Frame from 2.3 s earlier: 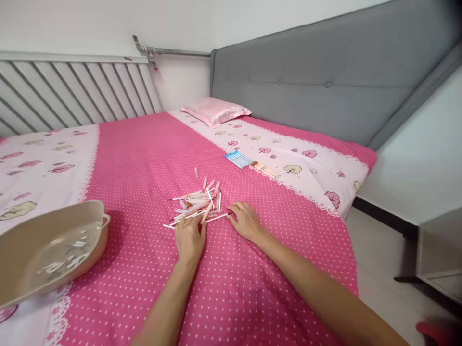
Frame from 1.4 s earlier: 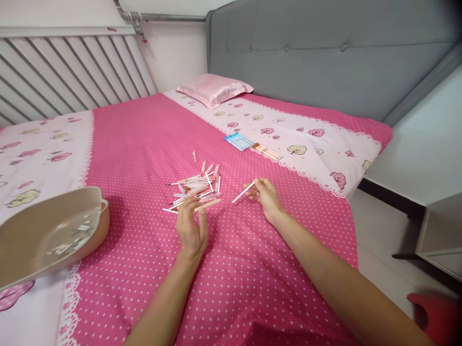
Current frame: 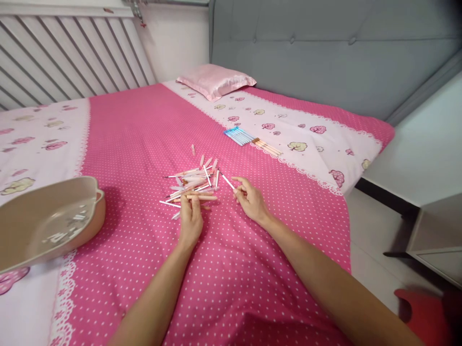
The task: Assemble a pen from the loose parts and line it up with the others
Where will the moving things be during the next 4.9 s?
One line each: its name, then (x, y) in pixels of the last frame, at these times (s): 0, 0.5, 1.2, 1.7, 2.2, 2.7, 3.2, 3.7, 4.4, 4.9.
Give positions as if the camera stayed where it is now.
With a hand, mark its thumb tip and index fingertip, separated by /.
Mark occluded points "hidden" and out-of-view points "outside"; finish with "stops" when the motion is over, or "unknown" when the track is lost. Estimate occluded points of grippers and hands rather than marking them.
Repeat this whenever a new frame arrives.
pale pink pen barrel: (202, 197) (206, 203) (209, 198) (209, 198) (213, 201) stops
white pen refill: (229, 183) (229, 180) (229, 191) (228, 194) (227, 197) (225, 197) (228, 199) (224, 204) (221, 198) (218, 198)
left hand: (197, 196)/(199, 196) (204, 195)/(204, 197) (211, 201)/(212, 195) (211, 201)/(212, 195) (215, 204)/(215, 198) (215, 204)/(215, 199) (219, 205)/(219, 201) (221, 207)/(222, 204) (218, 206)/(218, 202) (215, 207)/(219, 199)
right hand: (235, 190)/(231, 180) (238, 188)/(233, 178) (239, 190)/(235, 191) (238, 192)/(234, 194) (235, 195)/(231, 196) (233, 197)/(228, 196) (230, 199)/(223, 191) (226, 215)/(213, 189) (225, 205)/(220, 183) (218, 208)/(213, 185)

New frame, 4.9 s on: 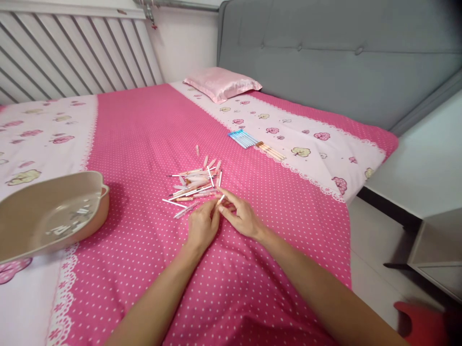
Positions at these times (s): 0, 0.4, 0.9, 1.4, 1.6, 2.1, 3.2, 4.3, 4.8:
white pen refill: (222, 198) (197, 192) (204, 193) (207, 189) (206, 191) (205, 193) (211, 196) hidden hidden
left hand: (218, 207)/(221, 200) (207, 195)/(206, 196) (206, 196)/(206, 195) unknown
right hand: (221, 208)/(217, 185) (220, 207)/(219, 191) (221, 206)/(222, 203) (225, 203)/(225, 201) (225, 203)/(225, 201) (225, 202)/(225, 201) (230, 199)/(231, 195) (229, 202)/(230, 197) (228, 204)/(230, 199)

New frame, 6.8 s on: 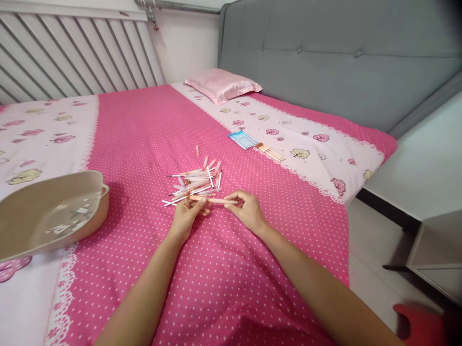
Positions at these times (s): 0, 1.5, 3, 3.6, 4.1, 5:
right hand: (226, 204)/(225, 201) (225, 204)/(223, 200) (230, 195)/(229, 207) (226, 201)/(227, 197) (228, 196)/(229, 206) (223, 206)/(222, 205)

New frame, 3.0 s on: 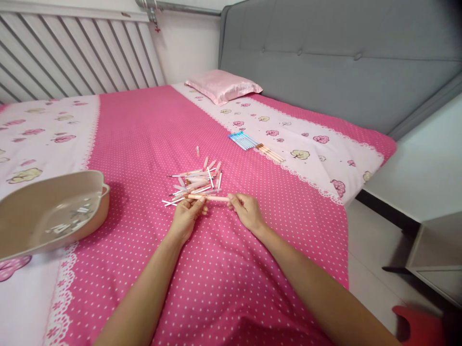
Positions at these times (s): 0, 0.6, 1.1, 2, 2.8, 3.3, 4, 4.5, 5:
peach pen grip section: (196, 197) (195, 196) (195, 197) (195, 199) (195, 197) (195, 198) (195, 195) (204, 183) (205, 182)
left hand: (207, 199)/(205, 199) (205, 198)/(204, 197) (206, 199)/(204, 199) (209, 201)/(206, 200) (209, 202)/(206, 202) (209, 201)/(207, 203) (207, 199)/(206, 202) (199, 191)/(193, 177) (200, 194)/(196, 182)
right hand: (230, 195)/(229, 207) (226, 202)/(228, 197) (228, 197)/(230, 206) (223, 206)/(223, 206) (224, 203)/(224, 215) (221, 208)/(222, 208) (223, 205)/(222, 213) (227, 197)/(225, 205) (228, 196)/(226, 204)

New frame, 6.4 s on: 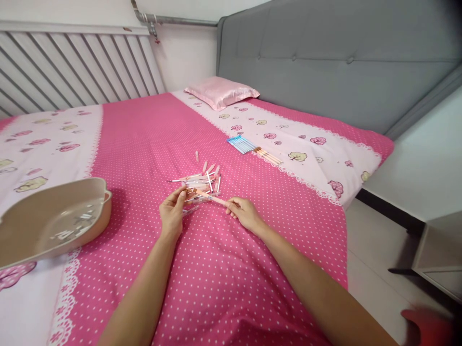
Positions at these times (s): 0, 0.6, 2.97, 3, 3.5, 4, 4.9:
pale pink pen barrel: (219, 201) (219, 202) (279, 272) (285, 279) (318, 326) (322, 345) (295, 196)
peach pen grip section: (201, 194) (201, 195) (257, 244) (261, 248) (312, 294) (316, 304) (285, 172)
translucent brown pen cap: (186, 189) (191, 192) (245, 229) (250, 233) (309, 274) (313, 281) (280, 160)
left hand: (186, 192)/(186, 187) (186, 193)/(187, 185) (275, 259)/(275, 249) (281, 267)/(280, 256) (336, 330)/(329, 326) (340, 337)/(332, 331) (250, 235)/(249, 223)

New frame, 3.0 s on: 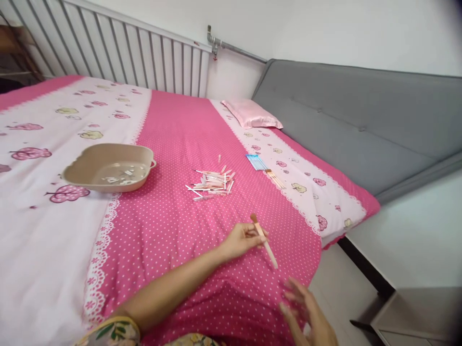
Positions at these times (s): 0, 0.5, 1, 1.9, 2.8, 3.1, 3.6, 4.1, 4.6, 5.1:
pale pink pen barrel: (269, 252) (282, 288) (281, 295) (290, 210) (275, 183) (274, 182) (274, 180) (276, 182) stops
peach pen grip section: (259, 230) (284, 269) (284, 273) (288, 191) (269, 174) (269, 174) (268, 173) (270, 174) (270, 174) (272, 171)
translucent brown pen cap: (254, 218) (285, 256) (287, 259) (287, 181) (266, 169) (265, 169) (265, 168) (266, 168) (266, 168) (269, 166)
left hand: (270, 241)/(270, 240) (293, 280)/(289, 285) (294, 283)/(290, 287) (249, 226)/(250, 218) (244, 226)/(247, 217) stops

